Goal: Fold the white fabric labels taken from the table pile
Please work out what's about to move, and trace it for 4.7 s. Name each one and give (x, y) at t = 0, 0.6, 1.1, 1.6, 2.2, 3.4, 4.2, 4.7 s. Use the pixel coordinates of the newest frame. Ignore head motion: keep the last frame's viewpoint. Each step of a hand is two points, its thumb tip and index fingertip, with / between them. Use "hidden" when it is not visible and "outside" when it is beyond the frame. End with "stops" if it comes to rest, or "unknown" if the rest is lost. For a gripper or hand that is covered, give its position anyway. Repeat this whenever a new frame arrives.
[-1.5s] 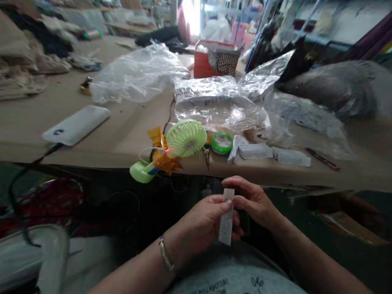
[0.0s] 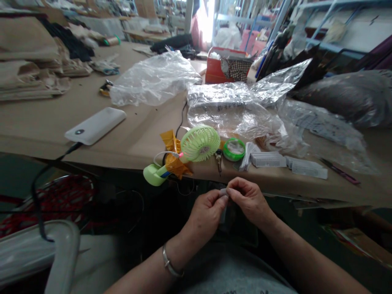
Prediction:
white fabric label stack: (224, 203) (220, 191) (220, 189) (219, 188) (219, 199) hidden hidden hidden
white fabric label: hidden hidden hidden hidden hidden (251, 169) (252, 176) (242, 201)
left hand: (230, 197)/(234, 203) (218, 182)/(223, 185) (218, 181)/(223, 185) (217, 179)/(222, 184) (218, 186)/(222, 192) (245, 196)/(248, 199) (256, 181)/(260, 190) (251, 189)/(252, 190)
right hand: (228, 191)/(229, 195) (224, 180)/(224, 185) (224, 179)/(223, 182) (223, 178)/(223, 181) (247, 185)/(244, 185) (250, 177)/(250, 177) (258, 192)/(253, 192) (261, 179)/(263, 164)

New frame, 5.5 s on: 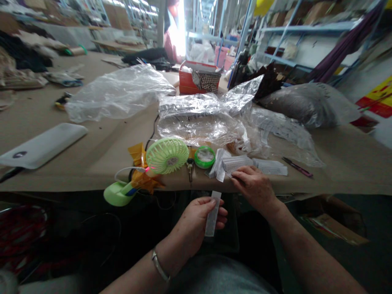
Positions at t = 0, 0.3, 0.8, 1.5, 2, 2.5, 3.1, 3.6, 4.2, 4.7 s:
white fabric label: (213, 214) (213, 216) (209, 220) (204, 219) (202, 224) (205, 225) (208, 224) (201, 225) (203, 226) (204, 231)
white fabric label: (233, 174) (232, 172) (216, 206) hidden hidden hidden hidden hidden hidden hidden
white fabric label: hidden hidden hidden hidden hidden (268, 171) (236, 195) (204, 219) hidden hidden
left hand: (219, 201)/(222, 203) (218, 201)/(223, 204) (218, 204)/(221, 206) (210, 203)/(216, 207) (206, 207)/(211, 211) (212, 210)/(214, 213) (213, 207)/(218, 211) (210, 208)/(209, 210) (210, 209)/(215, 212) (212, 213)/(217, 218)
right hand: (233, 178)/(232, 178) (237, 176)/(233, 177) (218, 227)/(213, 232) (218, 198)/(210, 189) (233, 165)/(232, 163) (265, 183)/(263, 174) (246, 206)/(241, 206) (211, 234)/(205, 238) (219, 229)/(211, 221) (211, 215)/(206, 204)

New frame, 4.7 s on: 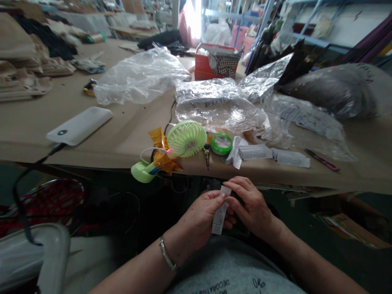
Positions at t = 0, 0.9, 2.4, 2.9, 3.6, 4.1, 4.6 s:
white fabric label: (220, 211) (212, 189) (207, 185) hidden hidden hidden hidden
white fabric label: hidden hidden hidden (236, 161) (227, 188) (222, 197) (226, 199)
white fabric label: hidden hidden hidden hidden hidden (250, 161) (230, 194)
left hand: (229, 195)/(233, 201) (218, 189)/(222, 195) (205, 173)/(210, 177) (208, 185)/(212, 182) (234, 177)/(234, 183) (227, 185)/(230, 186) (233, 187)/(236, 187)
right hand: (228, 198)/(223, 187) (216, 185)/(219, 188) (211, 171)/(211, 175) (236, 176)/(233, 175) (233, 203)/(226, 202) (252, 170)/(249, 162) (236, 208)/(231, 211)

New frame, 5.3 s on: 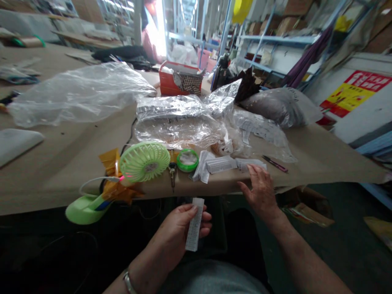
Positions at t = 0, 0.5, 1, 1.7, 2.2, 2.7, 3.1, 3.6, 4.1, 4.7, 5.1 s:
white fabric label: (195, 225) (195, 225) (185, 228) (188, 234) (187, 241) (182, 237) (177, 236) (173, 219) (171, 211) (172, 208) (170, 218)
white fabric label: hidden (252, 176) (188, 222) hidden hidden hidden hidden hidden hidden hidden hidden
left hand: (200, 209)/(203, 209) (201, 209)/(205, 210) (196, 211)/(197, 210) (196, 214)/(202, 218) (201, 218)/(203, 229) (194, 216)/(197, 222) (187, 214)/(192, 222) (175, 206)/(181, 206) (171, 200)/(178, 202) (172, 197)/(177, 201) (172, 206)/(178, 210)
right hand: (239, 184)/(246, 167) (252, 183)/(247, 180) (193, 241)/(186, 243) (202, 215)/(199, 201) (197, 227)/(187, 217) (195, 218)/(189, 204) (188, 209)/(190, 213) (180, 203)/(183, 206) (178, 197)/(178, 201) (178, 194)/(179, 197) (184, 200)/(183, 201)

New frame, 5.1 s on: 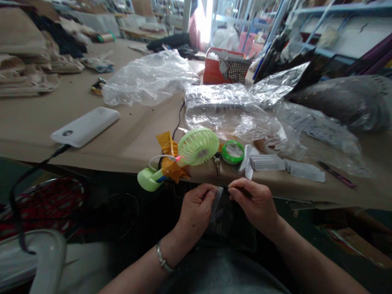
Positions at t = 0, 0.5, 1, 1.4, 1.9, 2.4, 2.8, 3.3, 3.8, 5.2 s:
white fabric label: hidden (251, 168) (251, 173) (239, 201) (233, 210) (236, 213) (240, 217) (240, 219) (242, 218) (245, 234)
white fabric label: hidden hidden hidden hidden (263, 172) (241, 210) hidden hidden hidden hidden
white fabric label: hidden hidden hidden hidden hidden hidden hidden (306, 170) (285, 191) hidden
left hand: (216, 192)/(221, 198) (219, 202)/(222, 200) (231, 203)/(234, 206) (250, 193)/(249, 195) (240, 198)/(242, 199) (244, 199)/(247, 203) (252, 206)/(252, 208) (249, 206)/(250, 210) (249, 204)/(253, 210) (257, 220)/(259, 232)
right hand: (231, 190)/(229, 191) (254, 159)/(251, 158) (255, 181)/(249, 180) (249, 217)/(241, 215) (266, 181)/(261, 176) (248, 224)/(242, 231) (245, 228)/(242, 237) (289, 187)/(298, 171) (293, 200)/(288, 197) (255, 227)/(237, 210)

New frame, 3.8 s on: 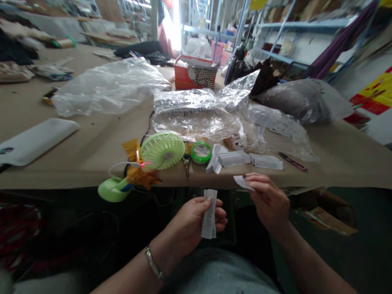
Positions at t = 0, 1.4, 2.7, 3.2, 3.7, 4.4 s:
white fabric label: (209, 214) (209, 228) (202, 223) (193, 212) (187, 201) (186, 196)
left hand: (216, 200)/(220, 205) (218, 213)/(221, 224) (209, 207)/(214, 214) (201, 203)/(205, 210) (186, 189)/(192, 193) (185, 186)/(190, 190)
right hand: (251, 190)/(246, 187) (218, 220)/(204, 208) (209, 202)/(208, 201) (198, 198)/(201, 202) (192, 189)/(193, 192) (191, 185)/(191, 189)

